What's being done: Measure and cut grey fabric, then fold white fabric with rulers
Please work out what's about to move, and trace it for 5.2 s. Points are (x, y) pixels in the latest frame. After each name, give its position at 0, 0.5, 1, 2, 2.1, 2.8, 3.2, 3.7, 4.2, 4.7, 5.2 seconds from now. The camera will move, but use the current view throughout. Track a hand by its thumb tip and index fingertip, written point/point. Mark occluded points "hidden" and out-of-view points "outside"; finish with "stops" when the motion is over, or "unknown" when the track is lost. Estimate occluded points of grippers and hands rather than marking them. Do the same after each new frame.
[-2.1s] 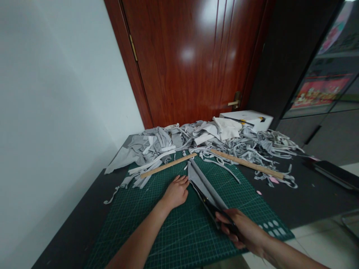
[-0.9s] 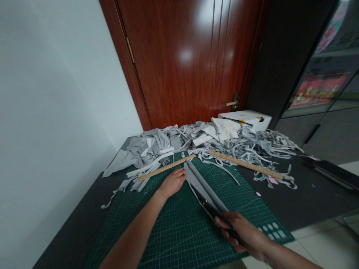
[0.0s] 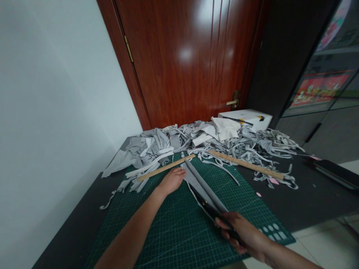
black scissors: (211, 211) (210, 209) (205, 204) (207, 206) (207, 206) (205, 203) (204, 203) (202, 201) (201, 200) (199, 198) (198, 198)
right hand: (213, 218)/(222, 226) (213, 214)/(219, 223) (210, 208)/(211, 217) (213, 210)/(213, 220) (213, 209)/(212, 219) (208, 207)/(210, 215) (207, 209)/(211, 216) (205, 205)/(210, 212) (204, 205)/(211, 212) (202, 202)/(208, 209) (201, 203)/(207, 210)

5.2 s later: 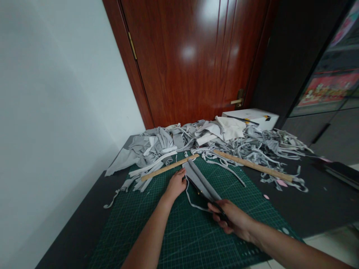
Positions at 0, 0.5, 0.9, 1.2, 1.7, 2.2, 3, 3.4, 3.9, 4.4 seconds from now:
black scissors: (204, 199) (203, 197) (203, 195) (203, 194) (203, 195) (203, 194) (201, 193) (201, 192) (199, 190) (227, 191)
thin grey fabric strip: (191, 205) (191, 204) (191, 204) (191, 203) (191, 204) (191, 205) (190, 206) (190, 205) (190, 206) (158, 183)
left hand: (184, 180)/(190, 171) (182, 177)/(189, 172) (184, 178)/(186, 173) (180, 177)/(185, 169) (184, 177)/(186, 172) (183, 178)/(185, 172) (183, 178)/(183, 175) (184, 181)/(184, 180) (183, 182)/(182, 182) (145, 170)/(142, 165)
right hand: (207, 204)/(214, 211) (206, 200)/(209, 208) (207, 198)/(209, 205) (206, 198)/(210, 205) (208, 198)/(209, 206) (207, 197)/(209, 204) (204, 195)/(207, 202) (203, 196)/(207, 202) (201, 193)/(204, 199) (237, 210)/(236, 208)

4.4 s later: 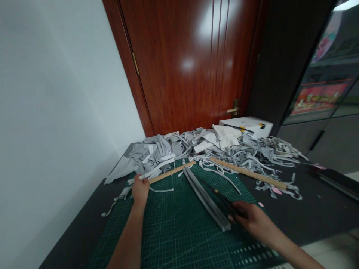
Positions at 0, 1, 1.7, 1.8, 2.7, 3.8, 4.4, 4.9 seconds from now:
black scissors: (223, 200) hidden (266, 191) stops
grey fabric piece: (205, 199) (211, 204) (213, 237) (215, 242) (229, 232) (205, 220) (212, 219) (210, 227)
left hand: (144, 178)/(141, 173) (204, 211)/(205, 206) (181, 208)/(184, 200) (189, 202)/(193, 194) (219, 202)/(219, 190) (199, 179)/(198, 184) (192, 189)/(195, 186) (203, 195)/(208, 191)

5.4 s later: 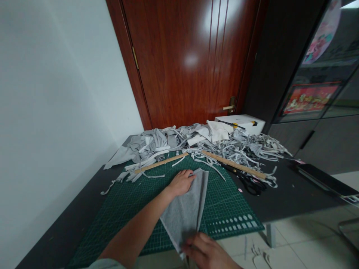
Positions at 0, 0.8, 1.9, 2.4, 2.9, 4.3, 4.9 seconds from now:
grey fabric piece: (185, 209) (185, 205) (193, 203) (199, 199) (203, 192) (196, 194) (193, 193)
left hand: (190, 182)/(197, 177) (187, 172)/(186, 173) (181, 204)/(183, 206) (200, 176)/(202, 174) (192, 175)/(193, 165) (197, 175)/(192, 177) (192, 170)/(191, 176)
right hand: (189, 261)/(183, 253) (199, 187)/(201, 174) (200, 203)/(199, 207) (200, 177)/(200, 178) (192, 172)/(194, 171) (192, 171)/(192, 163) (190, 170)/(194, 172)

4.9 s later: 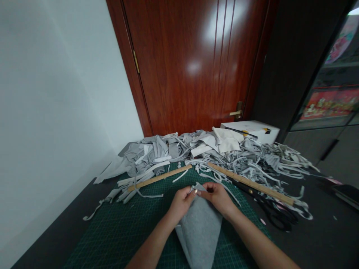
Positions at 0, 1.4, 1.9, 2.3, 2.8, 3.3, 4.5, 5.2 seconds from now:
grey fabric piece: (200, 227) (205, 234) (208, 233) (206, 233) (208, 234) (218, 212) (204, 200) (200, 200)
left hand: (199, 192)/(197, 199) (193, 193)/(193, 194) (197, 192)/(200, 194) (197, 192)/(198, 192) (198, 193)/(197, 184) (208, 210)/(205, 200) (183, 193)/(186, 186) (181, 179)/(180, 187)
right hand: (196, 192)/(201, 194) (197, 194)/(194, 197) (200, 191)/(200, 193) (198, 194)/(197, 189) (196, 191)/(197, 193) (214, 174)/(215, 176) (222, 172)/(222, 177) (218, 172)/(218, 178)

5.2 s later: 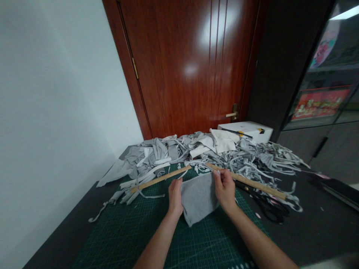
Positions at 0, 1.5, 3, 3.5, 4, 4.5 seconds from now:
grey fabric piece: (200, 197) (192, 221) (186, 222) (185, 222) (185, 220) (183, 220)
left hand: (182, 178)/(181, 187) (193, 179)/(190, 187) (189, 184)/(188, 193) (187, 183)/(187, 192) stops
right hand: (215, 171)/(216, 176) (197, 181)/(198, 180) (198, 232)/(200, 228) (200, 227)/(206, 241) (199, 222)/(201, 208) (193, 223)/(193, 218)

